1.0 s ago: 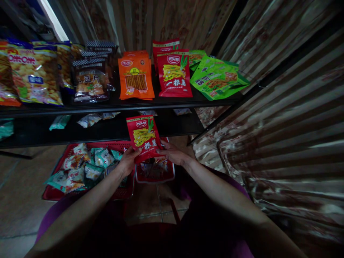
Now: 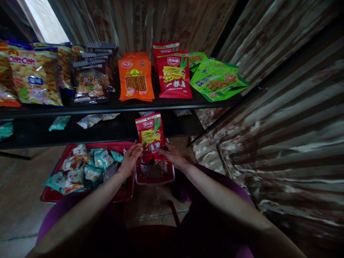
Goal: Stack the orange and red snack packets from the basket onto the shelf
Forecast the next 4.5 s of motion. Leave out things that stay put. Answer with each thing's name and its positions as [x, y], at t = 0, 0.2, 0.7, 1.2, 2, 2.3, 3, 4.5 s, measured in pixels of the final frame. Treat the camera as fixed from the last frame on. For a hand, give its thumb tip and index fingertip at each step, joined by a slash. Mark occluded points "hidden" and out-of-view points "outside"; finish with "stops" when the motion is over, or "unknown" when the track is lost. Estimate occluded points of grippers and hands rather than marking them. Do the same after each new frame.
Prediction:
red snack packet: [151, 137] [145, 137] [145, 147] [153, 153] [145, 146] [145, 146] [140, 142] [143, 141]
left hand: [144, 148]/[143, 146] [147, 150]/[146, 144] [143, 155]/[147, 152] [148, 160]/[151, 158] [141, 152]/[145, 150] [140, 150]/[144, 149] [138, 148]/[140, 146] [150, 155]/[145, 145]
right hand: [156, 149]/[156, 145] [150, 158]/[150, 145] [158, 137]/[157, 135] [162, 133]/[159, 134] [155, 145]/[154, 144] [156, 144]/[155, 143] [156, 151]/[155, 149] [154, 155]/[152, 146]

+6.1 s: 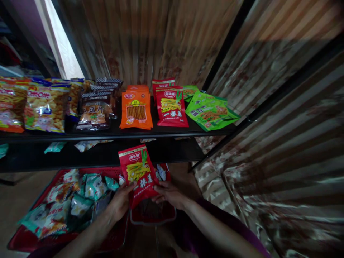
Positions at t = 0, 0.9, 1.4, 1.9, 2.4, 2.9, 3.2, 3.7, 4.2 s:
red snack packet: [139, 174] [145, 176] [145, 183] [156, 195] [158, 213] [154, 192] [166, 181] [168, 184] [163, 194]
left hand: [139, 182]/[138, 175] [147, 194]/[148, 182] [142, 206]/[144, 187] [154, 231]/[154, 210] outside/[151, 226] [150, 233]/[148, 201] unknown
right hand: [153, 187]/[151, 188] [161, 181]/[161, 195] [152, 199]/[148, 193] [169, 194]/[161, 192] [173, 172]/[169, 174] [181, 206]/[166, 189] [192, 197]/[177, 195] [192, 199]/[180, 198] [187, 211]/[174, 207]

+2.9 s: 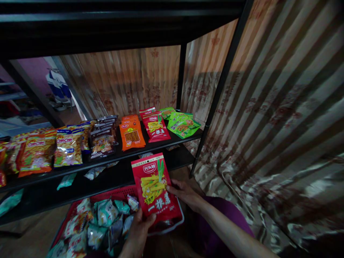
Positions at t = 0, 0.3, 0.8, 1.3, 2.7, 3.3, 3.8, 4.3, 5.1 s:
red snack packet: [154, 188] [160, 179] [163, 182] [161, 190] [168, 164] [160, 124] [158, 128] stops
right hand: [168, 188]/[162, 184] [176, 183]/[170, 187] [178, 185]/[173, 190] [176, 194]/[170, 197] [183, 172]/[177, 173] [170, 129]/[166, 130] [168, 133]/[166, 137] [169, 133]/[167, 135] [163, 119]/[164, 119]

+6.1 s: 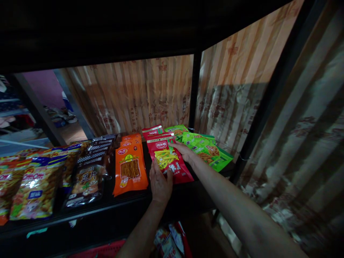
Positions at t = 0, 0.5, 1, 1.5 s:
right hand: [167, 144]/[166, 142] [167, 142]/[168, 138] [166, 142]/[168, 137] [162, 138]/[164, 133]

